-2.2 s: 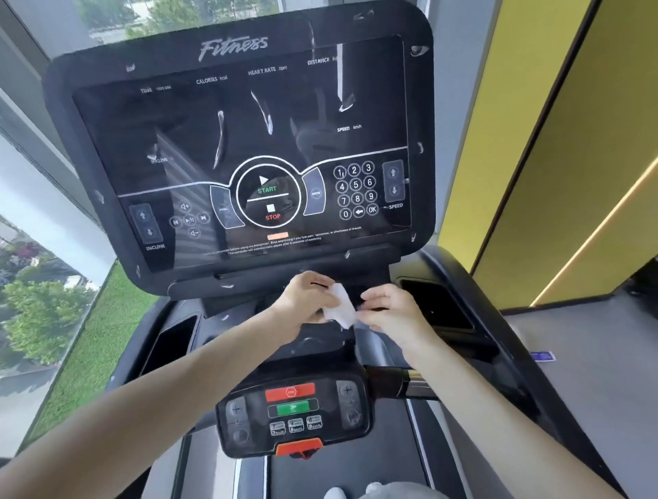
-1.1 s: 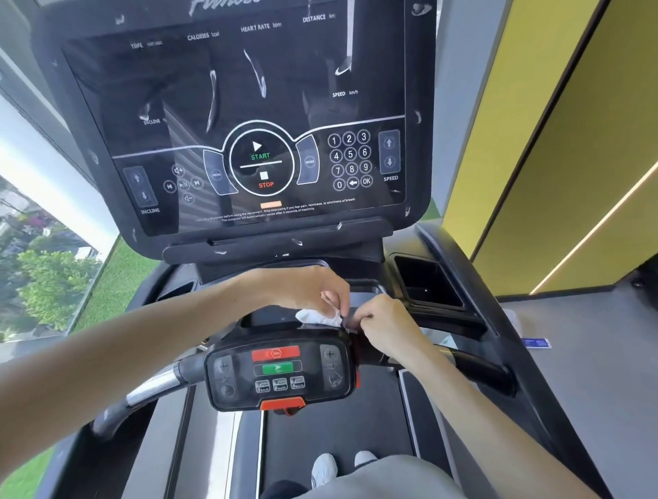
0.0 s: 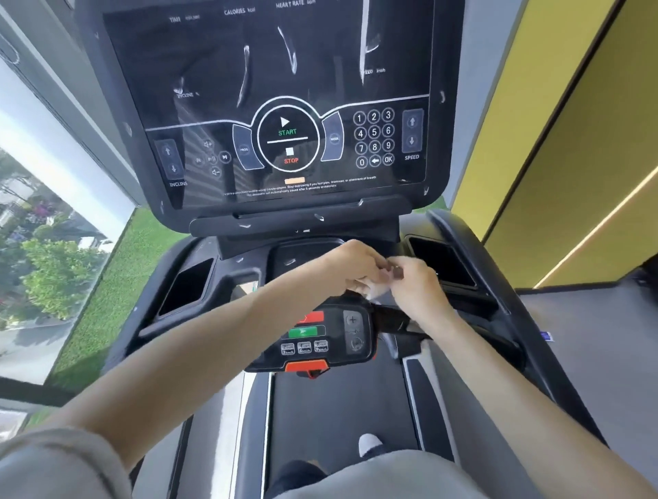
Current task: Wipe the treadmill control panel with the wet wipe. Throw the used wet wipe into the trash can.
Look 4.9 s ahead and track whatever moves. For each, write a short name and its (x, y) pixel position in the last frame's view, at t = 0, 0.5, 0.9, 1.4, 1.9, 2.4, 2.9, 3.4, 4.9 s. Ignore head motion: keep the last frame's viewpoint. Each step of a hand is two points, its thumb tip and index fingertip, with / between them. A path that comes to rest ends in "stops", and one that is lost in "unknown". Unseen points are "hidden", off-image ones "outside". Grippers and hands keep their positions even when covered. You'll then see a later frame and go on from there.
crumpled white wet wipe: (376, 287) (459, 386) outside hidden hidden hidden outside outside (518, 318)
left hand: (379, 281)/(386, 277) (471, 376)/(484, 369) outside unknown
right hand: (380, 277)/(378, 269) (449, 403)/(469, 384) outside unknown

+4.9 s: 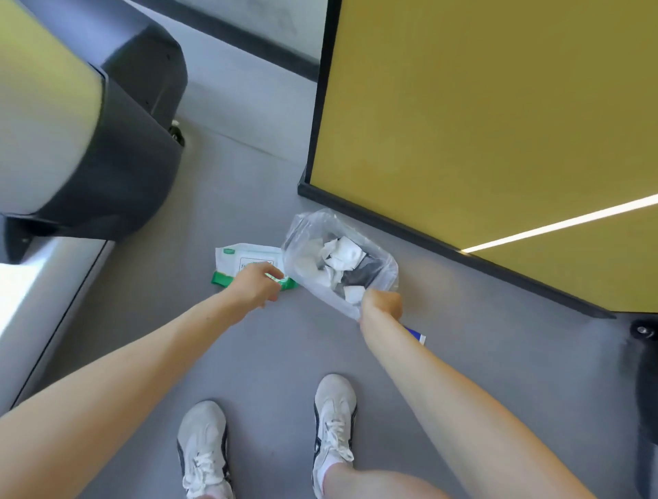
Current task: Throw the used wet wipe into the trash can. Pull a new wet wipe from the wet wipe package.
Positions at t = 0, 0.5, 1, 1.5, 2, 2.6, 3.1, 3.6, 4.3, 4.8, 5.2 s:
white wet wipe sheet: hidden hidden hidden hidden hidden (251, 281) (238, 273) (188, 284) (204, 279) (218, 254) (198, 237)
green and white wet wipe package: (250, 265) (256, 274) (253, 269) (247, 279) (244, 284) (249, 286) (245, 288) (243, 285) stops
left hand: (274, 286)/(282, 278) (239, 263)/(247, 252) (249, 274)/(248, 257) (240, 288)/(241, 264) (220, 248)/(214, 249) (226, 287)/(232, 283) (234, 262)/(233, 262) (210, 256)/(211, 257) (223, 254)/(225, 260) (216, 234)/(221, 236) (167, 195)/(193, 198)
right hand: (367, 296)/(366, 296) (259, 247)/(255, 243) (253, 278)/(257, 261) (250, 271)/(257, 274) (255, 253)/(242, 246) (264, 271)/(256, 271) (261, 278)/(259, 277) (258, 265)/(242, 258) (253, 297)/(242, 284) (212, 242)/(209, 250) (198, 232)/(206, 232)

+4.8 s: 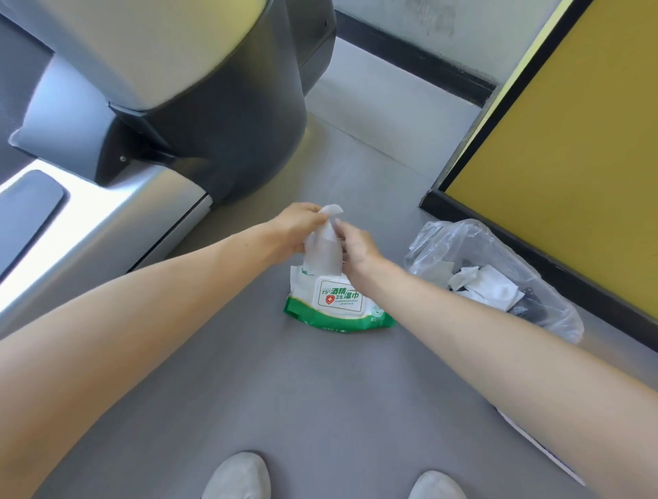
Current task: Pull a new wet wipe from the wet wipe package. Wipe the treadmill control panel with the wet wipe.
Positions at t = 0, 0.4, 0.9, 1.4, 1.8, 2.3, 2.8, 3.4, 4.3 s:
white wet wipe sheet: (324, 245) (396, 129) hidden hidden hidden hidden hidden hidden hidden
left hand: (330, 217)/(335, 221) (373, 32)/(414, 50) unknown
right hand: (322, 227)/(314, 237) (401, 118)/(394, 141) unknown

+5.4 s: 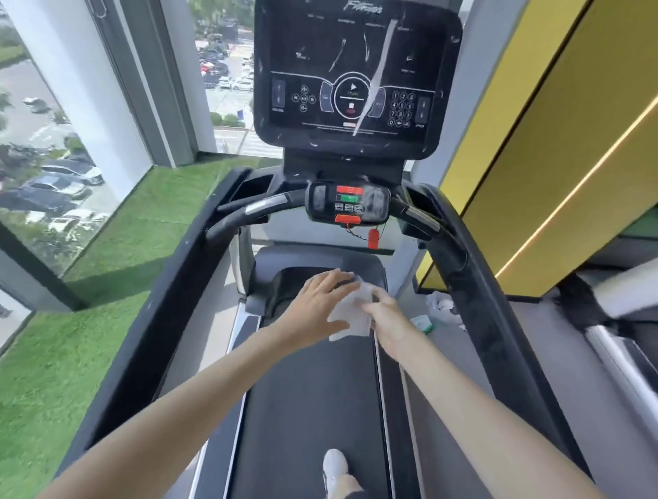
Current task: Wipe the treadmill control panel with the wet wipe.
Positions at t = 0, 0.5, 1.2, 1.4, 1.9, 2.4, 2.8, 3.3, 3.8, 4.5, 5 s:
white wet wipe sheet: (352, 309) (381, 258) (424, 226) (442, 218) (447, 224) (452, 230) (438, 272) (452, 261) (430, 230) (324, 183) (365, 188)
left hand: (346, 318)/(358, 279) (381, 256)/(380, 250) (414, 219)/(422, 218) (424, 213)/(436, 205) (462, 258)/(473, 240) (447, 237)/(451, 233) (434, 286)/(438, 279) (449, 263)/(447, 262) (422, 232)/(428, 238) (321, 204)/(322, 181) (359, 207)/(368, 182)
right hand: (353, 301)/(356, 285) (380, 241)/(402, 223) (443, 238)/(439, 231) (474, 252)/(468, 247) (479, 270)/(485, 252) (477, 264)/(474, 238) (481, 266)/(480, 241) (479, 263)/(477, 238) (457, 228)/(451, 206) (404, 212)/(398, 185) (406, 215)/(396, 189)

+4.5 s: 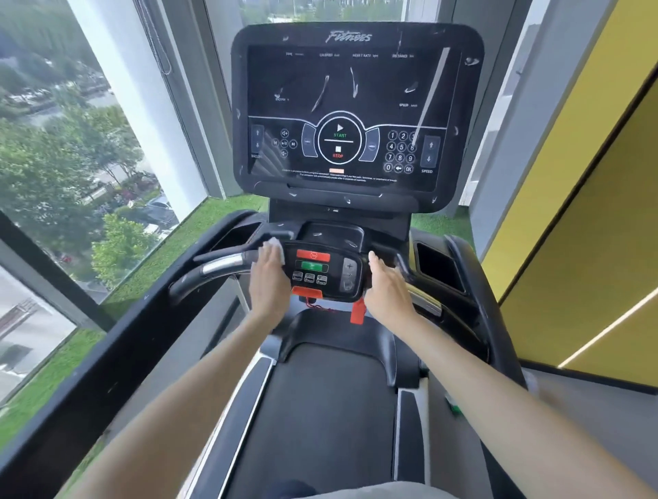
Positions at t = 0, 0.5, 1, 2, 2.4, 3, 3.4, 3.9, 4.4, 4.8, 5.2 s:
white wet wipe sheet: (273, 248) (323, 258) (346, 264) (308, 281) (232, 236) (253, 241) (221, 232) (189, 266) (189, 282) (173, 284) (173, 282)
left hand: (265, 275)/(273, 245) (309, 282)/(330, 249) (313, 294)/(349, 264) (289, 311)/(309, 283) (215, 273)/(227, 227) (227, 265)/(252, 233) (196, 264)/(226, 241) (175, 290)/(192, 268) (178, 325)/(190, 283) (173, 320)/(174, 282) (175, 318)/(175, 278)
right hand: (377, 290)/(375, 252) (383, 294)/(374, 257) (386, 294)/(376, 256) (386, 298)/(375, 260) (326, 285)/(313, 246) (279, 266)/(274, 245) (263, 266)/(261, 242) (219, 278)/(227, 258) (213, 271)/(224, 254) (214, 270)/(224, 264) (213, 271)/(223, 260)

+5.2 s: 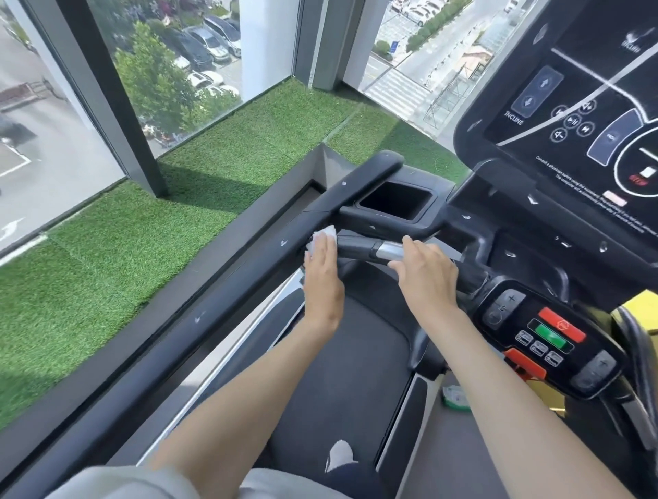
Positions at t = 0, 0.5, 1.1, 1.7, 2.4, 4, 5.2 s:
white wet wipe sheet: (324, 239) (352, 252) (341, 262) (317, 257) (345, 266) (471, 297) (450, 248)
left hand: (314, 286)/(327, 234) (361, 259)/(358, 249) (317, 254)/(320, 246) (324, 266)/(327, 263) (327, 276)/(332, 261) (455, 287)/(470, 286) (409, 267)/(456, 247)
right hand: (393, 259)/(409, 250) (389, 255)/(400, 223) (390, 256)/(400, 240) (391, 257)/(402, 241) (391, 260)/(409, 249) (512, 272)/(485, 259) (507, 289)/(497, 253)

